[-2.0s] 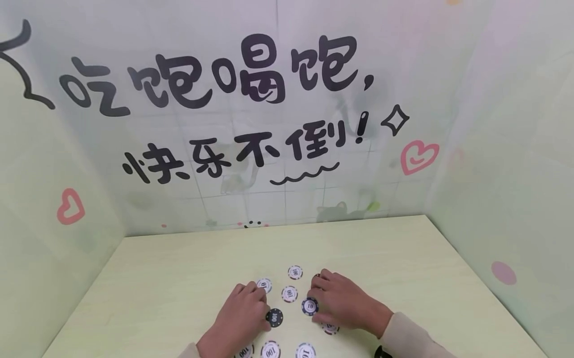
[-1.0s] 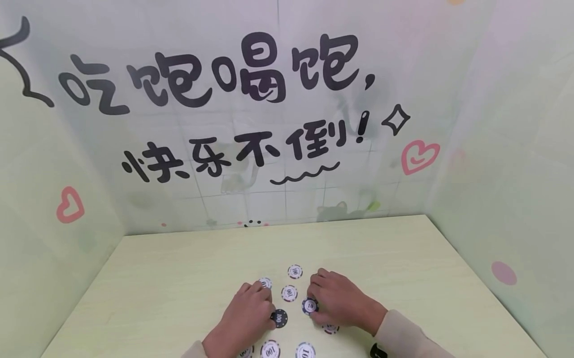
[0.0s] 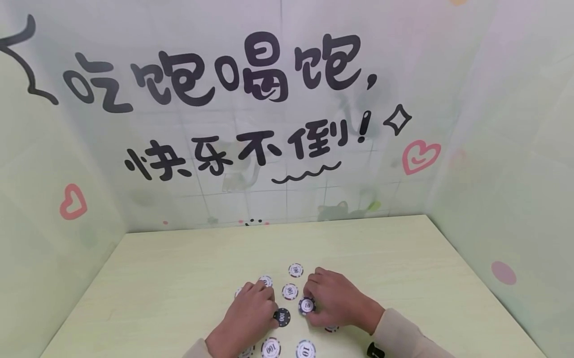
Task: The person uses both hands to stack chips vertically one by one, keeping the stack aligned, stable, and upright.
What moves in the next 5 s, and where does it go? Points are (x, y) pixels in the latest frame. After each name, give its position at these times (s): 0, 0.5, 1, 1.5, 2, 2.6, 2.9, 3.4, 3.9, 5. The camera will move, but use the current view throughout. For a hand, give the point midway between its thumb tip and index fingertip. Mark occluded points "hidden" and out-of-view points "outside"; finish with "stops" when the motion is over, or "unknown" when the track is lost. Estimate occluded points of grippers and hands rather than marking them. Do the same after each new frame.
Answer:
blue-rimmed 10 poker chip: (307, 306) (301, 308) (295, 311) (288, 314) (284, 316) stops
right hand: (300, 306) (294, 308) (288, 311) (283, 314) (278, 316) (274, 317) (274, 317) (284, 302) (302, 285) (314, 280)

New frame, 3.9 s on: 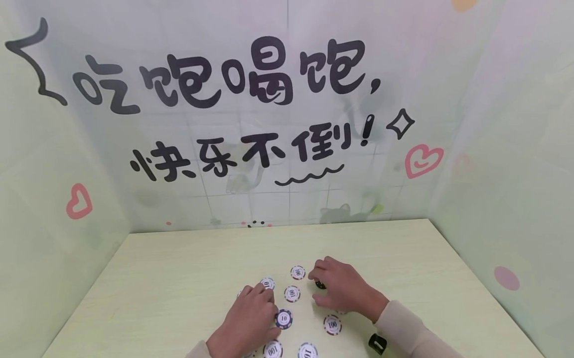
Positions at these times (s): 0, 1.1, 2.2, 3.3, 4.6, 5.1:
black 100 poker chip: (321, 282) (323, 281) (323, 282) (321, 285) (310, 297) (303, 303)
right hand: (305, 287) (317, 282) (319, 283) (316, 287) (304, 298) (296, 305)

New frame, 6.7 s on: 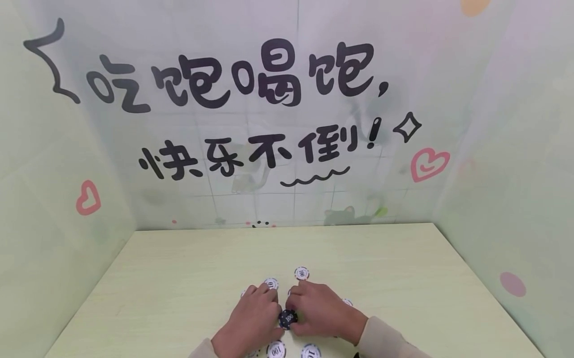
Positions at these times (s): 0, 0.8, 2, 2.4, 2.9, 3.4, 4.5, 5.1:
red and white 100 poker chip: (337, 328) (337, 328) (337, 328) (336, 325) (336, 325) (336, 325) (321, 318) (310, 316)
right hand: (282, 319) (282, 317) (322, 324) (328, 328) (330, 327) (330, 326) (310, 318) (299, 316)

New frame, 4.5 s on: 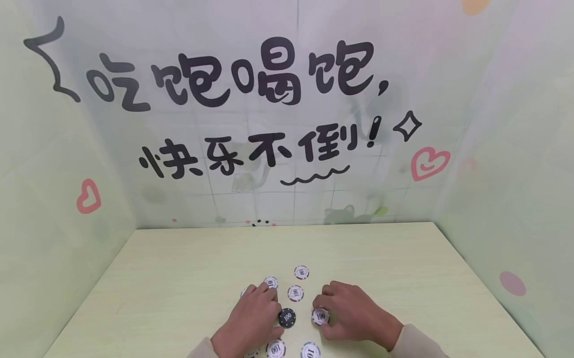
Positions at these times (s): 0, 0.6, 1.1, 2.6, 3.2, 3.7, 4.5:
red and white 100 poker chip: (320, 316) (309, 314) (300, 313) (288, 316) stops
right hand: (310, 316) (298, 314) (290, 313) (278, 316) (277, 316) (283, 314) (289, 294)

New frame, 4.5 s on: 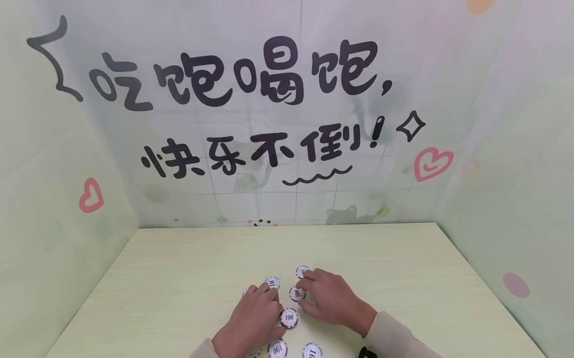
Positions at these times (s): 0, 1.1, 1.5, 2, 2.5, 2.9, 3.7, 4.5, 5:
red and white 100 poker chip: (297, 293) (297, 293) (297, 292) (298, 293) (301, 291) (302, 293) (303, 309) (294, 318) (290, 318)
right hand: (291, 294) (289, 295) (289, 295) (291, 296) (293, 295) (295, 296) (294, 310) (286, 319) (283, 320)

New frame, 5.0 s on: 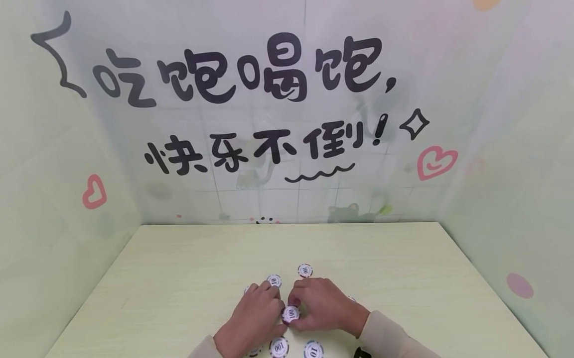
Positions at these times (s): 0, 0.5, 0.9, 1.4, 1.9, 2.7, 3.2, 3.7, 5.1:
right hand: (283, 315) (283, 313) (282, 314) (285, 304) (291, 291) (296, 273) (298, 270) (297, 272) (297, 277)

